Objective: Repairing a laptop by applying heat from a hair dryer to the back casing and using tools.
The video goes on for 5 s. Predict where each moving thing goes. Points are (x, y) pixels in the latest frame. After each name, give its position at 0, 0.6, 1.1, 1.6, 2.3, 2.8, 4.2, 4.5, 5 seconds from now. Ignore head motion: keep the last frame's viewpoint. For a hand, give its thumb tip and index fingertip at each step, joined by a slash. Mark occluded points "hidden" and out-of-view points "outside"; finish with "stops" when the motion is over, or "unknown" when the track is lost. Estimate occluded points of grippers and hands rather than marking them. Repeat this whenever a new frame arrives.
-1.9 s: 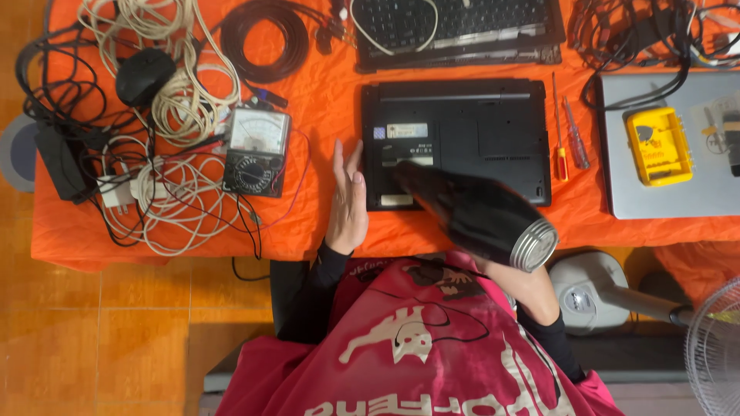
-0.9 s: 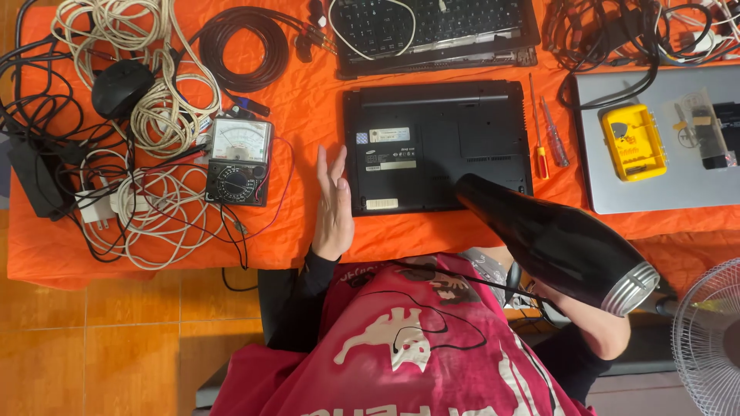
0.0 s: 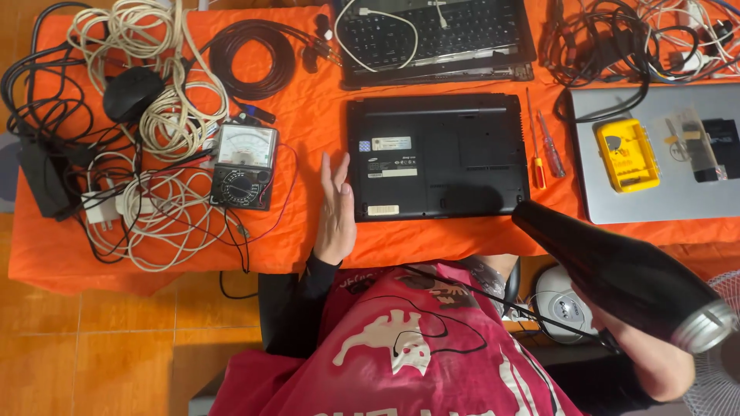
black hair dryer: (630, 277) (650, 271) (640, 273) (629, 264) (632, 228) (627, 224) (612, 158) (616, 150) (592, 153)
right hand: (585, 297)/(596, 272) (593, 283)/(611, 270) (587, 285)/(599, 272) (579, 284)/(597, 255) (575, 248)/(579, 250) (570, 241)/(576, 242) (564, 178)/(573, 178) (563, 170)/(574, 172) (550, 170)/(555, 169)

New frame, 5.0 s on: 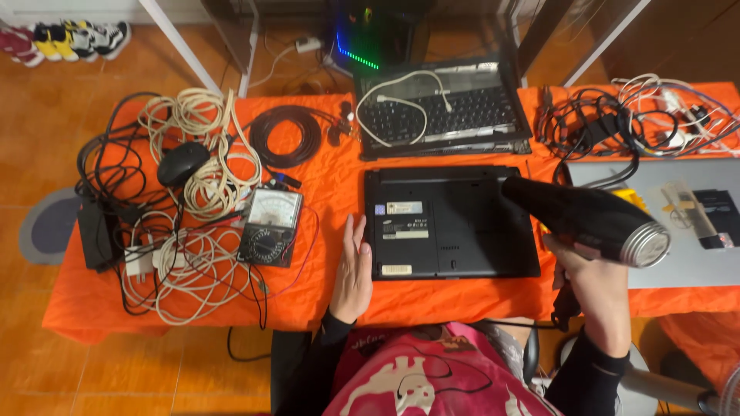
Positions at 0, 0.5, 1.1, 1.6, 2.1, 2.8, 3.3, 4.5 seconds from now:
black hair dryer: (587, 222) (596, 222) (595, 223) (593, 224) (572, 225) (550, 226) (541, 227) (520, 216)
right hand: (551, 237)/(556, 236) (554, 239)/(559, 249) (552, 239)/(559, 240) (549, 240)/(555, 240) (533, 246)/(539, 251) (513, 249)/(520, 256) (511, 245)/(519, 255) (489, 244)/(502, 259)

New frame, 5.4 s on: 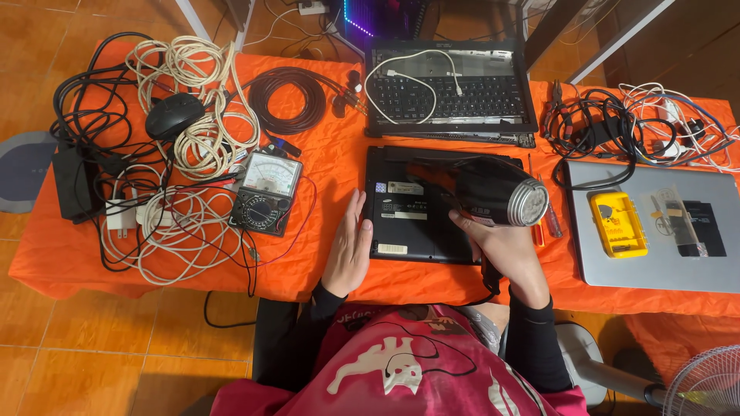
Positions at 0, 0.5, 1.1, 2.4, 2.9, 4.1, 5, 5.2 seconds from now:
black hair dryer: (486, 190) (473, 183) (464, 178) (449, 172) (453, 222) (500, 278) (585, 300) (623, 300)
right hand: (455, 216)/(466, 227) (445, 210)/(454, 214) (436, 209)/(443, 210) (426, 205)/(430, 199) (438, 254)/(436, 235) (483, 315)/(476, 291) (547, 318)/(550, 309) (575, 316)/(579, 311)

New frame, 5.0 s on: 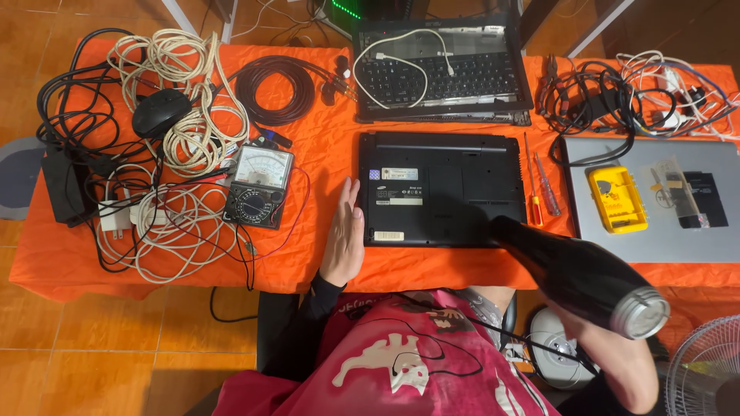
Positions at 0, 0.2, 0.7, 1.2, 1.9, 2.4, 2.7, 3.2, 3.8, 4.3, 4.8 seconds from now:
black hair dryer: (582, 277) (620, 275) (616, 255) (538, 222) (544, 169) (607, 202) (617, 247) (558, 273) (450, 245) (431, 148) (441, 121)
left hand: (355, 208)/(345, 178) (355, 209)/(345, 179) (357, 210)/(348, 180) (357, 210)/(349, 179) (359, 210)/(349, 179) (360, 211)/(349, 179) (360, 211)/(349, 179) (359, 210)/(346, 178) (323, 209)/(317, 185) (337, 206)/(337, 202) (349, 212)/(352, 206)
right hand: (544, 296)/(547, 288) (572, 294)/(577, 289) (571, 270)/(580, 281) (509, 241)/(514, 232) (505, 196)/(512, 202) (562, 221)/(569, 224) (576, 272)/(585, 280) (538, 302)/(539, 274) (455, 281)/(442, 249) (413, 187)/(419, 180) (418, 160)/(421, 158)

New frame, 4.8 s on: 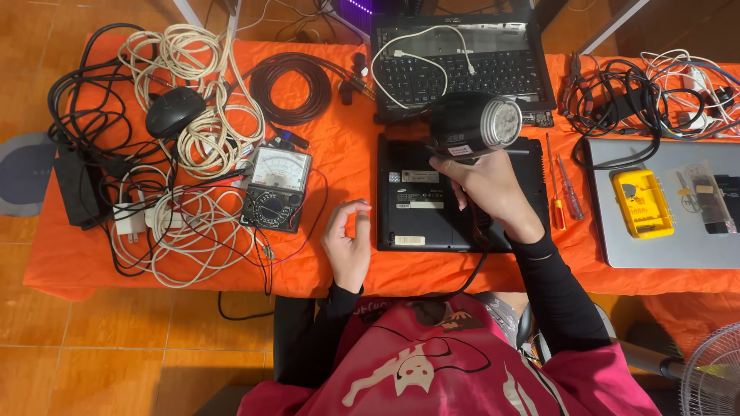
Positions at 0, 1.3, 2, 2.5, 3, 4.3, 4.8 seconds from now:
black hair dryer: (460, 124) (524, 160) (624, 210) (630, 212) (624, 207) (624, 217) (644, 278)
left hand: (361, 213)/(365, 207) (368, 208)/(370, 202) (363, 208)/(368, 203) (362, 208)/(366, 207) (371, 211)/(376, 206) (376, 213)/(380, 203) (377, 213)/(381, 204)
right hand: (435, 163)/(438, 161) (487, 191)/(495, 192) (572, 227)/(577, 229) (579, 229)/(585, 230) (573, 224)/(579, 224) (575, 234)/(583, 234) (613, 314)/(612, 323)

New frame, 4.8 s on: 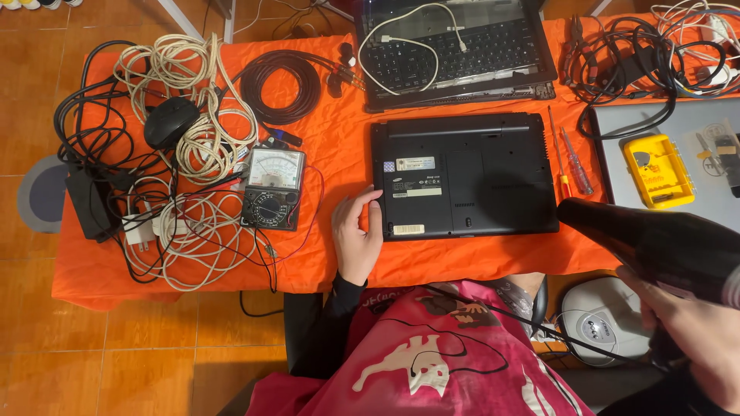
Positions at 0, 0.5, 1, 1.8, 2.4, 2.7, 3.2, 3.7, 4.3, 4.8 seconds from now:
black hair dryer: (668, 248) (667, 267) (656, 268) (573, 276) (459, 269) (444, 231) (446, 144) (473, 131) (556, 165) (575, 212)
left hand: (374, 204)/(378, 194) (375, 203)/(378, 193) (374, 203)/(377, 193) (363, 197)/(368, 185) (344, 201)/(350, 179) (335, 204)/(344, 179) (339, 203)/(352, 181) (347, 201)/(366, 185) stops
right hand: (635, 290)/(634, 298) (631, 295)/(641, 303) (616, 292)/(619, 285) (599, 325)/(598, 281) (485, 294)/(473, 236) (465, 267)/(458, 238) (428, 189)/(430, 177) (449, 172)/(453, 167) (527, 197)/(532, 189) (543, 242)/(551, 239)

